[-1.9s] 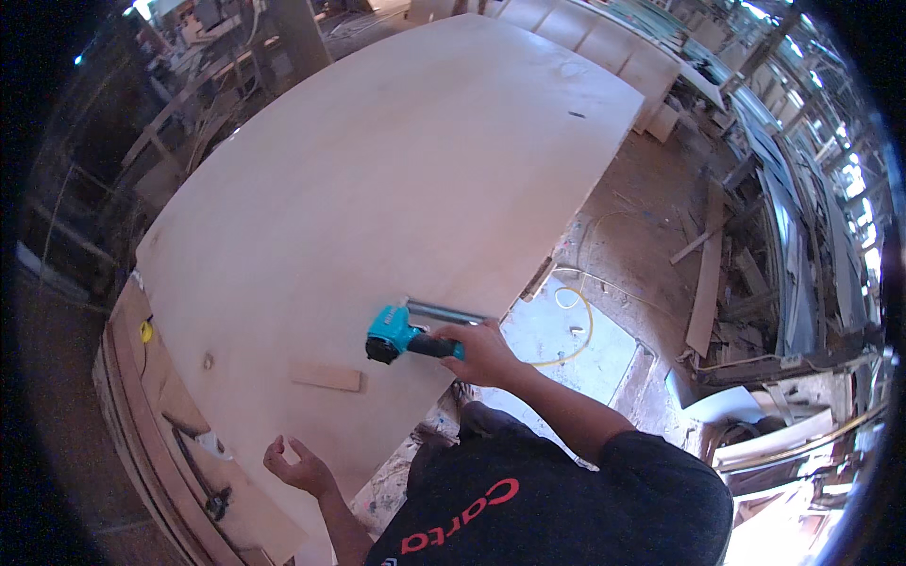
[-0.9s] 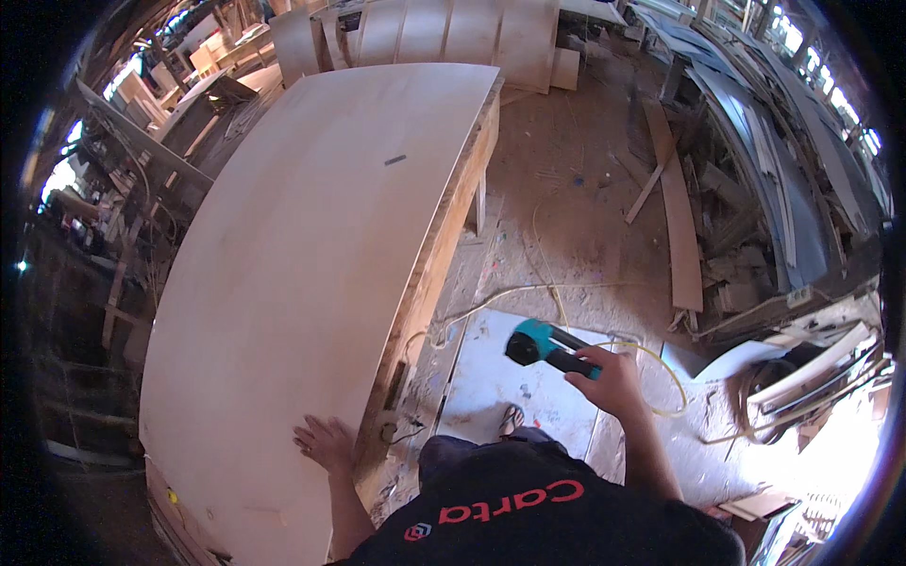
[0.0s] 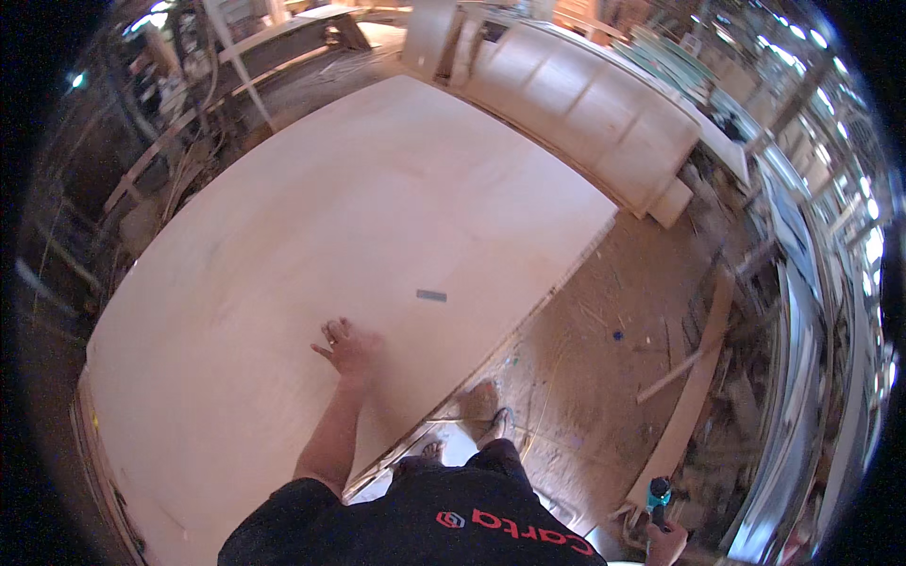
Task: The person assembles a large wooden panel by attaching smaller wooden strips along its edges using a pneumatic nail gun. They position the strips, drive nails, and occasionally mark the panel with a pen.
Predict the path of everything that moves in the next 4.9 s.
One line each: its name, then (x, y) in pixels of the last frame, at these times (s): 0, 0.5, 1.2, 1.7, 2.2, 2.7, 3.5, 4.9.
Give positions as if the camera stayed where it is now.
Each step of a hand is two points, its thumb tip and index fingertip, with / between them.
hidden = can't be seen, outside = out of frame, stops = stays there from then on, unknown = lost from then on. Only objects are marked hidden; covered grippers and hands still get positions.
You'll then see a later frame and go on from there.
teal pneumatic nail gun: (658, 501) (672, 149) (391, 216) stops
small grey strip of nails: (432, 296) (432, 296) (432, 296) (439, 292) (376, 317) (314, 342) stops
left hand: (373, 336)/(341, 322) (402, 333)/(362, 327) (409, 322)/(368, 319) (404, 389)/(390, 379) outside (494, 550)/(494, 550) outside (161, 564)/(148, 557)
right hand: (652, 526)/(662, 521) (694, 185)/(696, 165) (418, 218)/(404, 205) (457, 292)/(455, 274) (406, 312)/(414, 283) (237, 446)/(227, 426) (175, 495)/(166, 481) (168, 538)/(164, 532)

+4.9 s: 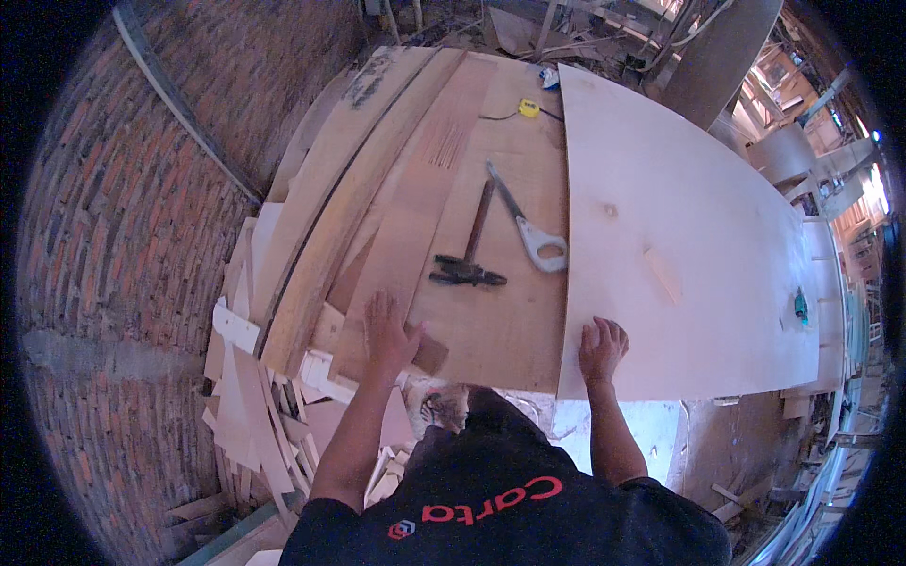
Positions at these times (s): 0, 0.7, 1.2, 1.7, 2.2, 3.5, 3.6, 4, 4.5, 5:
blue pen: (552, 115) (554, 113) (555, 112) (684, 292) (614, 419) (626, 417) (621, 413) (609, 401) (606, 399) (609, 430)
left hand: (422, 325)/(394, 295) (434, 335)/(396, 289) (430, 338)/(400, 281) (424, 324)/(391, 277) (423, 324)/(399, 265) stops
right hand: (589, 327)/(597, 317) (544, 122)/(545, 123) (552, 118)/(554, 112) (672, 282)/(669, 290) (602, 398)/(603, 395) (645, 403)/(614, 402) (637, 396)/(607, 397) (595, 384)/(595, 383) (593, 382)/(592, 383) (600, 411)/(598, 410)

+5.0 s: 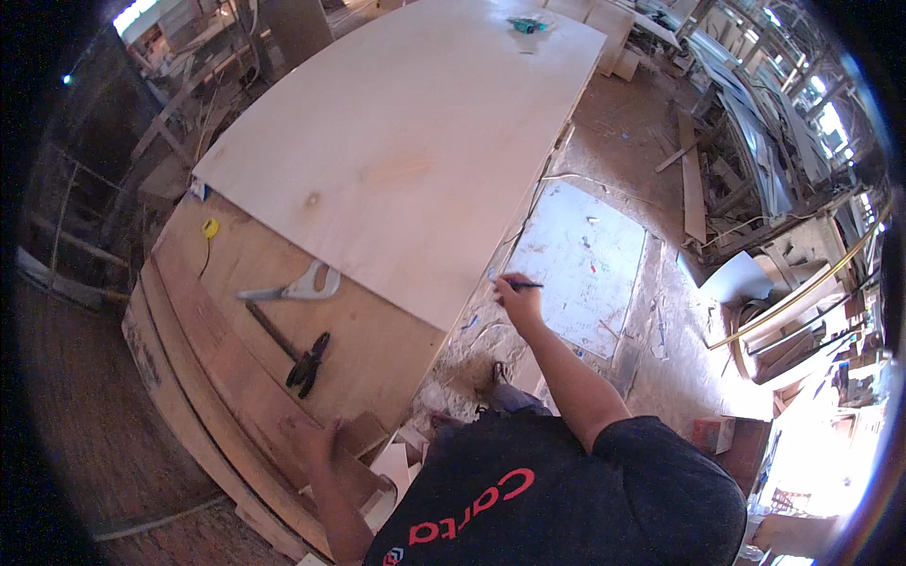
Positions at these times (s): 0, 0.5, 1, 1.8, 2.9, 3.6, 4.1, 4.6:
blue pen: (518, 284) (620, 382) (662, 302) (662, 293) (661, 106) (610, 42) stops
left hand: (337, 422)/(290, 414) (322, 357)/(317, 360) (472, 201)/(446, 192) (534, 101)/(517, 90) (565, 71)/(547, 63) (560, 60)/(547, 55) unknown
right hand: (499, 282)/(498, 283) (615, 388)/(616, 392) (655, 299)/(654, 303) (654, 289)/(652, 290) (653, 102)/(653, 105) (604, 42)/(603, 42) stops

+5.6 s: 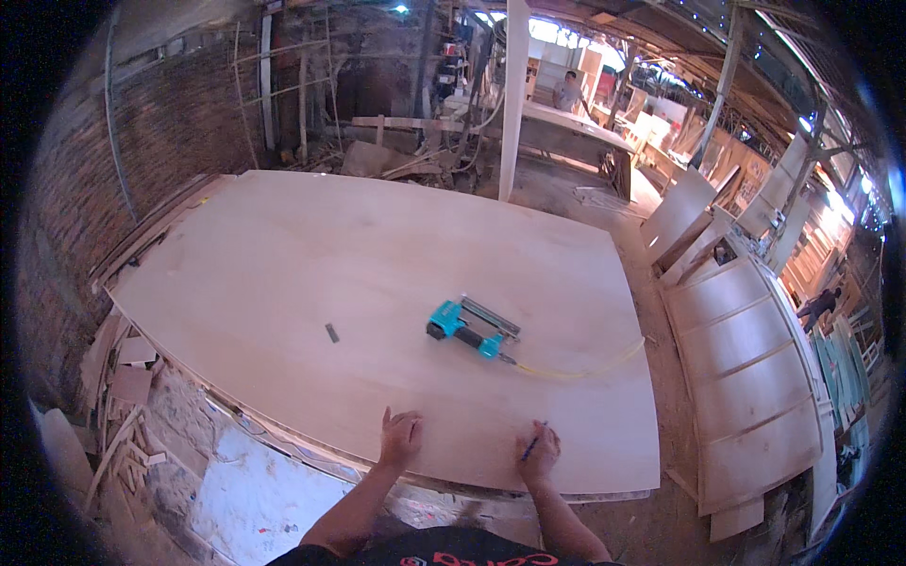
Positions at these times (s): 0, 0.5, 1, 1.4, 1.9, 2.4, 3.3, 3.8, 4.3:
left hand: (416, 422)/(416, 419) (276, 360)/(255, 345) (273, 356)/(251, 343) unknown
right hand: (522, 438)/(536, 424) (534, 427)/(556, 424) (540, 435)/(563, 432) stops

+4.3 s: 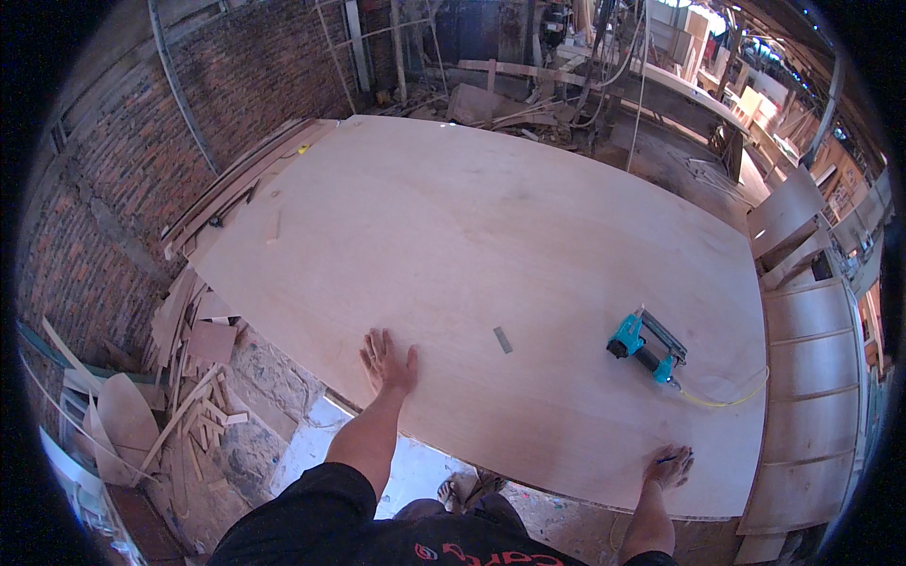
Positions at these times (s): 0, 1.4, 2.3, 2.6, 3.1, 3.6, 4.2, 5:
right hand: (671, 448)/(687, 449) (672, 446)/(686, 449) (673, 446)/(686, 448) (671, 447)/(686, 449) (672, 447)/(687, 449) (673, 447)/(686, 449) (673, 445)/(688, 446) (650, 404)/(661, 398)

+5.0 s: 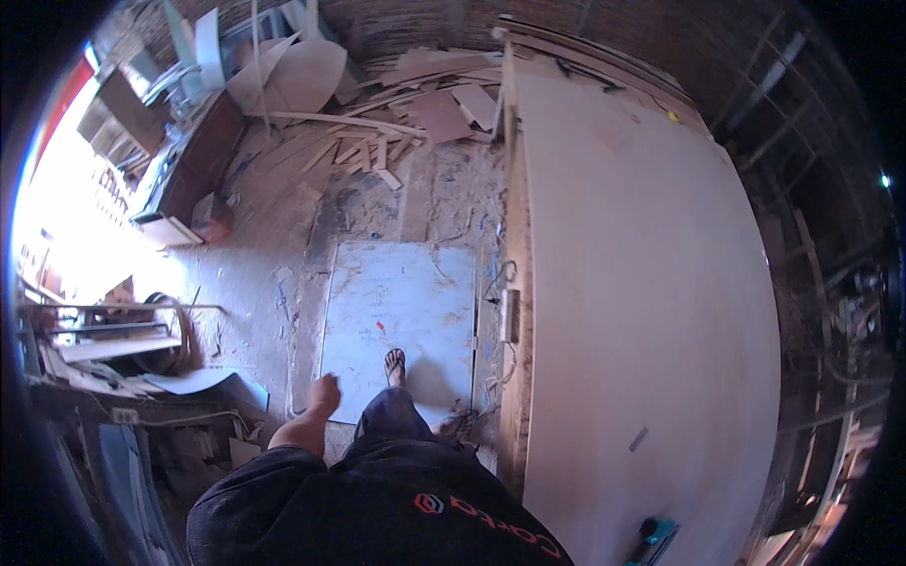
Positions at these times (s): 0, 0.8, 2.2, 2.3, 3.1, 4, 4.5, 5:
blue pen: hidden hidden hidden hidden (192, 188) hidden hidden (177, 279)
long gold metal channel bar: (120, 306) (120, 306) (120, 306) (120, 306) (120, 306) (79, 367) (117, 295) (199, 145)
left hand: (346, 378)/(346, 380) (292, 325)/(292, 330) (153, 334)/(158, 337) (141, 332)/(146, 336) (80, 317)/(83, 327) (71, 298)/(74, 306) (82, 248)/(84, 258) (137, 149)/(133, 175)
right hand: outside (482, 255)/(488, 257) (296, 204)/(300, 204) (296, 204)/(300, 204) (190, 194)/(192, 195) (145, 290)/(146, 289) (162, 303)/(164, 304) (181, 259)/(187, 286)

